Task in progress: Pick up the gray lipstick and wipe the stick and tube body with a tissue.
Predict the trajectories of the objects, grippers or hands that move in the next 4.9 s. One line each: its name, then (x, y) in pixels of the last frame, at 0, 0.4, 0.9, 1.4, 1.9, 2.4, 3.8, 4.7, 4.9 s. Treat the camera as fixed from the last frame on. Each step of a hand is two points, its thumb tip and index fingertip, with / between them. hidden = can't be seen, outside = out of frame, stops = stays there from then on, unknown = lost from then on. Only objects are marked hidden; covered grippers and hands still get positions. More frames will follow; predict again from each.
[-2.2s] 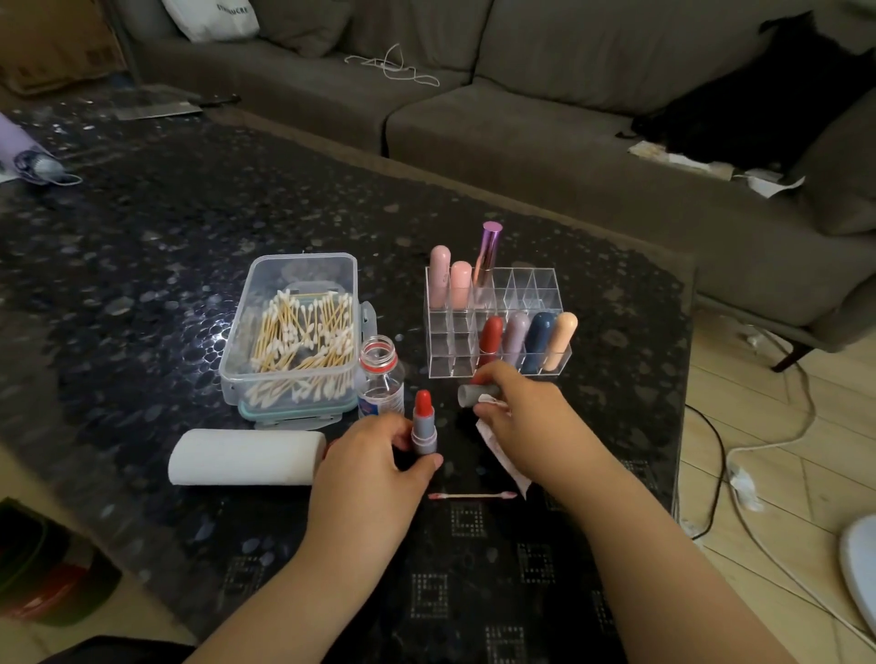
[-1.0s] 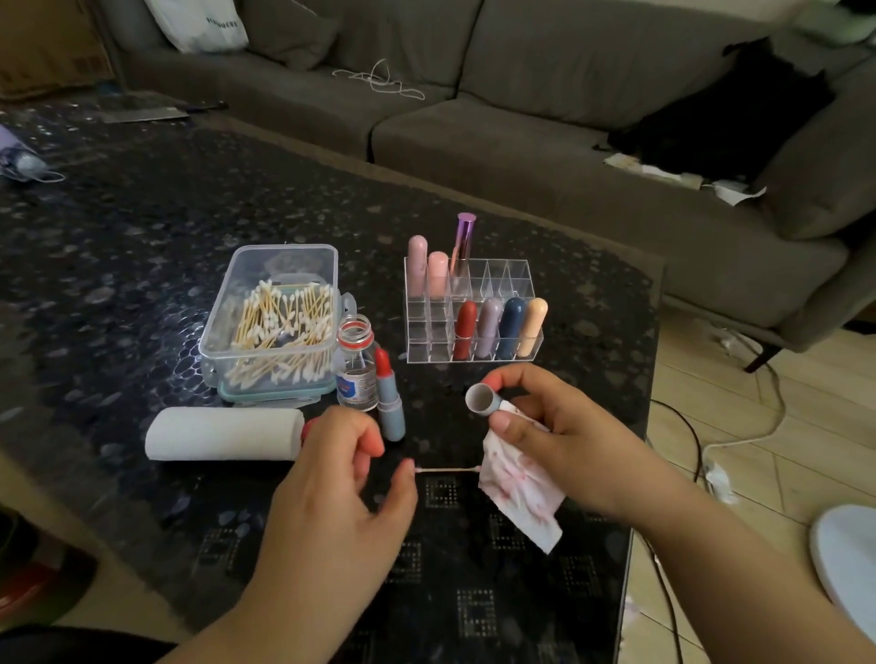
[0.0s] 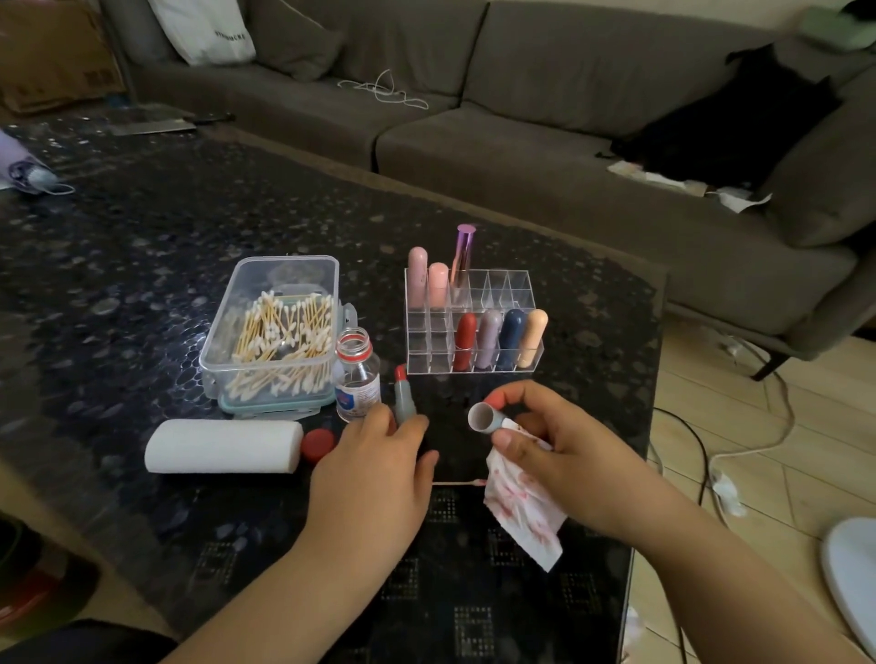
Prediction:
gray lipstick with red tip: (404, 398) (384, 399) stops
gray lipstick cap: (486, 419) (469, 420) (447, 430) (444, 432) (428, 432) (446, 447) (437, 441) (425, 433) (425, 433)
stained white tissue: (523, 504) (506, 520) (492, 539) (500, 437) (472, 484) (487, 496) (503, 405) (480, 427) (480, 427)
left hand: (445, 435)/(439, 388) (458, 443)/(470, 385) (470, 456)/(477, 407) (443, 430)/(473, 417) (440, 417)/(450, 428) (426, 407)/(448, 427) (440, 458)/(450, 430) (380, 423)/(386, 408) (270, 343)/(265, 342)
right hand: (488, 427)/(480, 410) (464, 437)/(442, 413) (445, 450)/(425, 418) (472, 426)/(462, 419) (460, 434)/(443, 431) (457, 445)/(458, 451) (504, 413)/(501, 400) (503, 381)/(492, 358) (417, 313)/(405, 285)

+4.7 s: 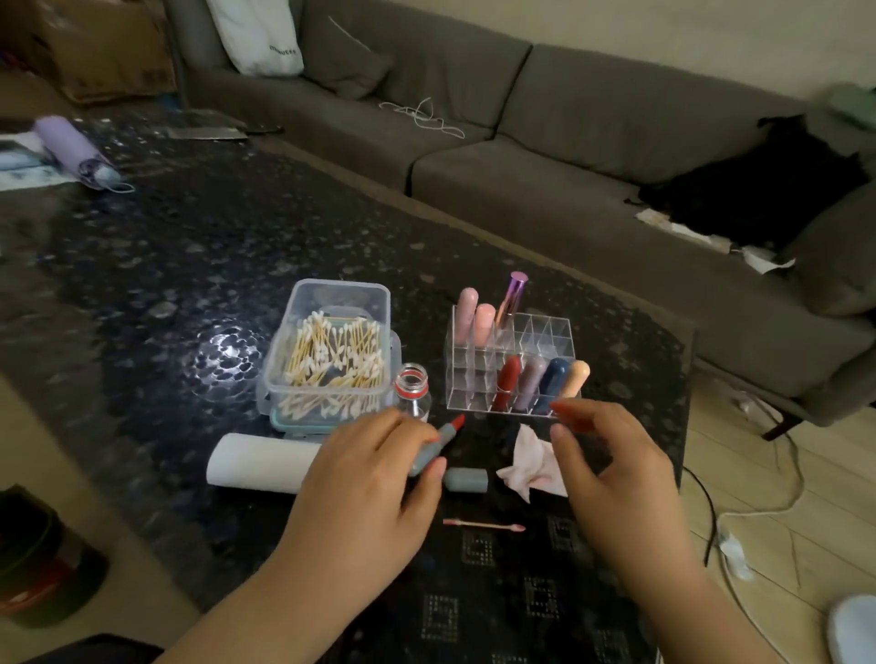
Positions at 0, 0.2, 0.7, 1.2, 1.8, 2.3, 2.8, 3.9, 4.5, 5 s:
small clear alcohol bottle: (411, 393) (411, 393) (411, 393) (411, 393) (411, 393) (411, 393) (404, 399) (436, 404) (450, 407) (444, 391)
wooden cotton swab: hidden hidden hidden hidden (330, 325) (373, 308) (480, 348) (471, 398) (478, 409) (492, 391)
left hand: (443, 464)/(444, 448) (348, 377)/(339, 374) (287, 368)/(282, 353) (297, 326)/(300, 313) (305, 341)/(306, 317) (359, 336)/(377, 344) (422, 414)/(401, 354) (452, 428)/(456, 374) (451, 431)/(463, 380) (465, 418)/(460, 368)
right hand: (552, 432)/(546, 410) (485, 362)/(477, 336) (352, 330)/(340, 329) (335, 340)/(328, 346) (352, 320)/(347, 319) (366, 331)/(359, 316) (479, 360)/(467, 373) (496, 410)/(469, 393) (498, 418)/(473, 404) (517, 394)/(490, 376)

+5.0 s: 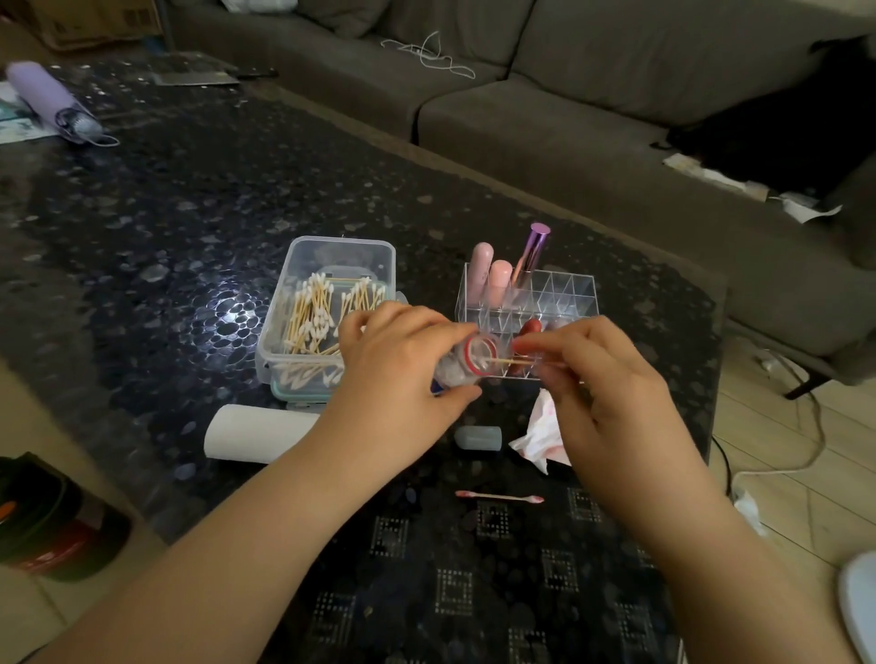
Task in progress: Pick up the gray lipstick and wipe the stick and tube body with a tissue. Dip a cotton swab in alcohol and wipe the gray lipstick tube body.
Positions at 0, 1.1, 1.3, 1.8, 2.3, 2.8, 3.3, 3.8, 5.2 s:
gray lipstick with red tip: (433, 401) (433, 401) (433, 401) (433, 401) (435, 388) (463, 355) (533, 342) (557, 361) (554, 355)
small clear alcohol bottle: (458, 361) (438, 325) (443, 324) (455, 335) (475, 335) stops
wooden cotton swab: (512, 360) (553, 377) (551, 378) (551, 381) (551, 384) (589, 363) (638, 339) (655, 350) (655, 350)
left hand: (481, 389)/(475, 334) (444, 318)/(413, 290) (447, 317)/(414, 287) (455, 327)/(420, 293) (413, 426)/(402, 393) (463, 366)/(455, 360) (526, 362)/(544, 375) (545, 376)/(569, 397) (547, 405)/(563, 378)
right hand: (540, 363)/(511, 343) (574, 382)/(558, 382) (571, 384)/(553, 380) (571, 388)/(552, 382) (573, 388)/(550, 381) (603, 367)/(593, 376) (647, 335)/(623, 356) (640, 353)/(648, 375) (632, 344)/(632, 372)

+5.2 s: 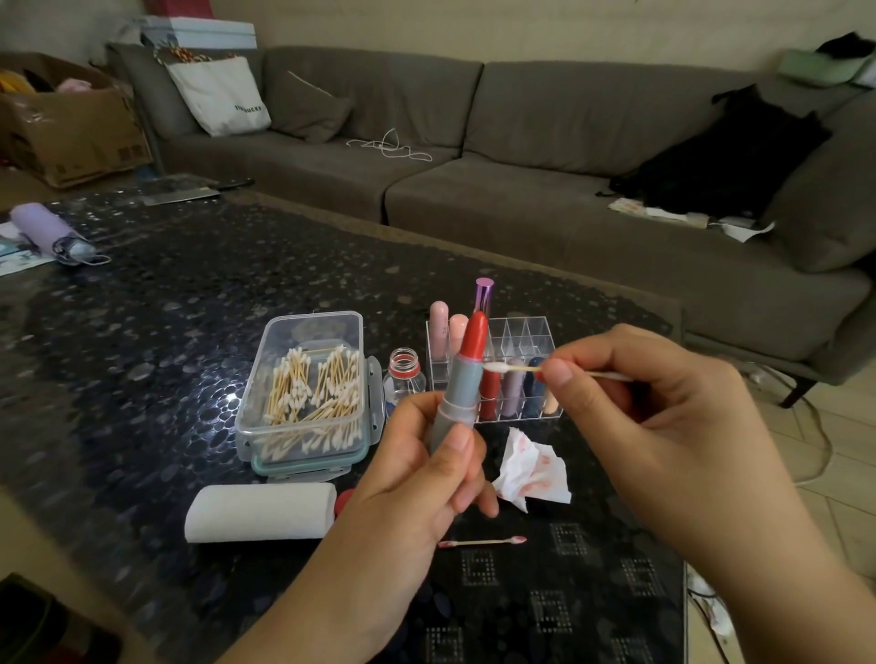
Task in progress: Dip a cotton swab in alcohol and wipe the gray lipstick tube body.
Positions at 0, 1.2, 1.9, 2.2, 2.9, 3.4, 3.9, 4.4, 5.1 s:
gray lipstick with red tip: (463, 387) (473, 388) (469, 398) (475, 398) (473, 400) (471, 393) (472, 395) stops
wooden cotton swab: (552, 371) (564, 365) (566, 370) (568, 370) (569, 371) (564, 375) (567, 377) stops
left hand: (476, 434)/(493, 409) (483, 439)/(486, 432) (484, 423)/(502, 411) (486, 452)/(488, 422) (459, 425)/(517, 426) (484, 444)/(505, 415) (483, 447)/(490, 410) (478, 434)/(490, 432) (477, 423)/(511, 428)
right hand: (533, 369)/(537, 393) (545, 363)/(541, 387) (550, 372)/(540, 390) (551, 371)/(541, 389) (553, 371)/(541, 389) (545, 377)/(535, 395) (549, 378)/(539, 396) (553, 374)/(544, 395) (553, 382)/(547, 403)

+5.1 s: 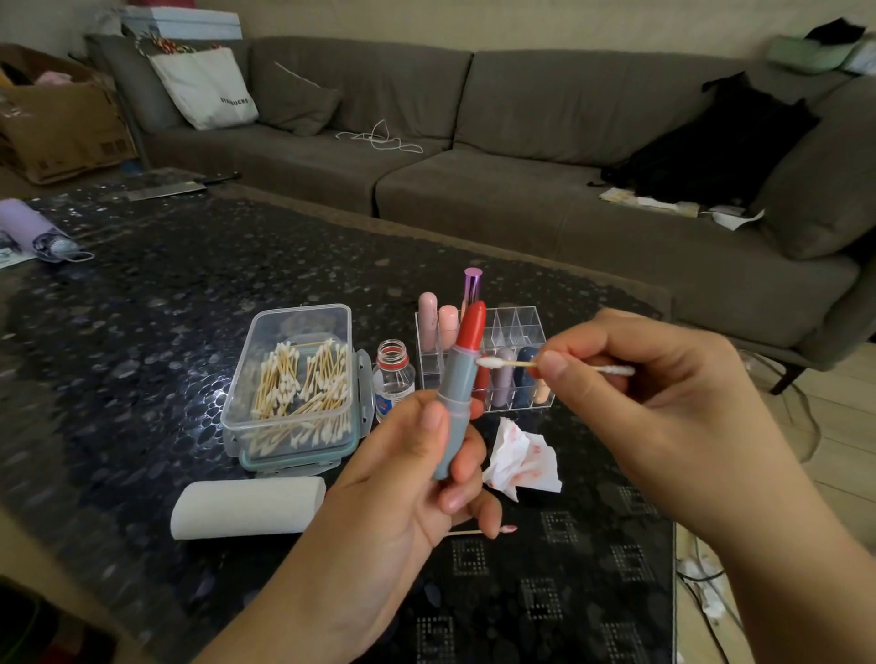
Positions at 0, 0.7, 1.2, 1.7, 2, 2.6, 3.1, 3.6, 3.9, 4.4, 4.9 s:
gray lipstick with red tip: (457, 389) (454, 391) (453, 392) (447, 387) (447, 389) (447, 388) (443, 385) (437, 386) (443, 387) stops
wooden cotton swab: (554, 366) (546, 359) (541, 360) (525, 379) (524, 370) (526, 365) (527, 361) (516, 391) (530, 359) (510, 395) (521, 364)
left hand: (459, 411)/(495, 416) (453, 412)/(490, 420) (430, 408)/(508, 420) (432, 405)/(498, 421) (432, 404)/(498, 420) (438, 408)/(491, 410) (444, 412)/(474, 428) (426, 406)/(472, 419) (436, 413)/(478, 417) (436, 413)/(475, 418) (436, 412)/(473, 424)
right hand: (536, 368)/(531, 390) (545, 362)/(518, 372) (539, 365)/(516, 372) (502, 374)/(505, 410) (510, 375)/(503, 406) (510, 371)/(506, 398) (503, 367)/(502, 389) (491, 395)/(498, 427) (518, 366)/(506, 391) (488, 398)/(491, 434) (504, 372)/(496, 397)

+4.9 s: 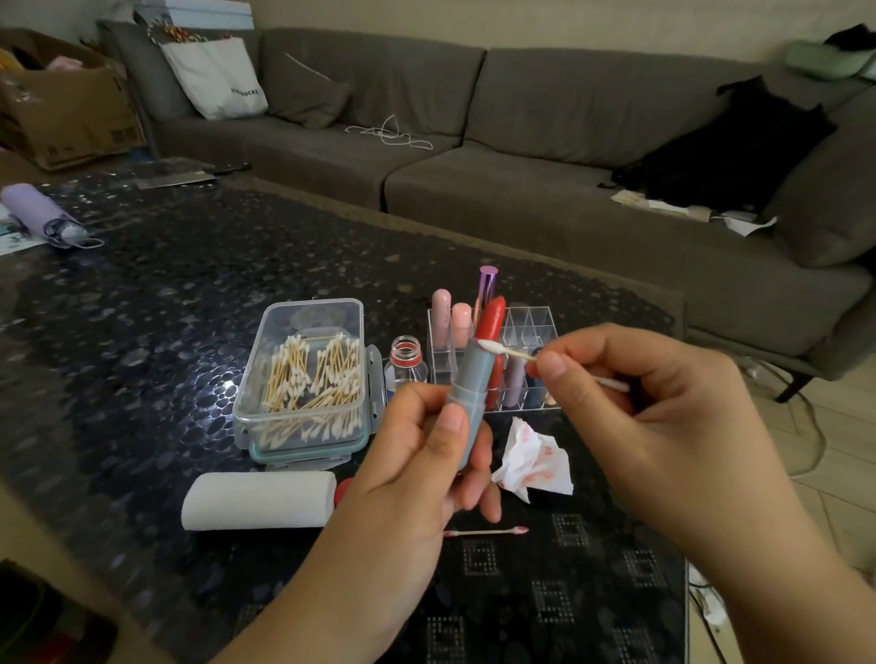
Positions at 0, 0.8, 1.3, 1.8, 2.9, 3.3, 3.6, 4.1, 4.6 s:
gray lipstick with red tip: (472, 381) (471, 383) (467, 380) (464, 376) (463, 383) (461, 379) (461, 378) stops
wooden cotton swab: (552, 364) (540, 379) (557, 363) (522, 391) (524, 378) (542, 357) (515, 390) stops
left hand: (462, 410)/(499, 424) (469, 418)/(488, 417) (469, 420)/(485, 410) (475, 421)/(482, 402) (453, 411)/(471, 399) (453, 411)/(471, 391) (451, 413)/(474, 398) (484, 424)/(497, 388) (445, 406)/(488, 425)
right hand: (534, 372)/(525, 397) (517, 381)/(514, 412) (537, 366)/(528, 397) (497, 389)/(500, 426) (501, 374)/(499, 409) (530, 357)/(512, 386) (498, 387)/(492, 415) (496, 399)/(489, 420) (506, 390)/(499, 417)

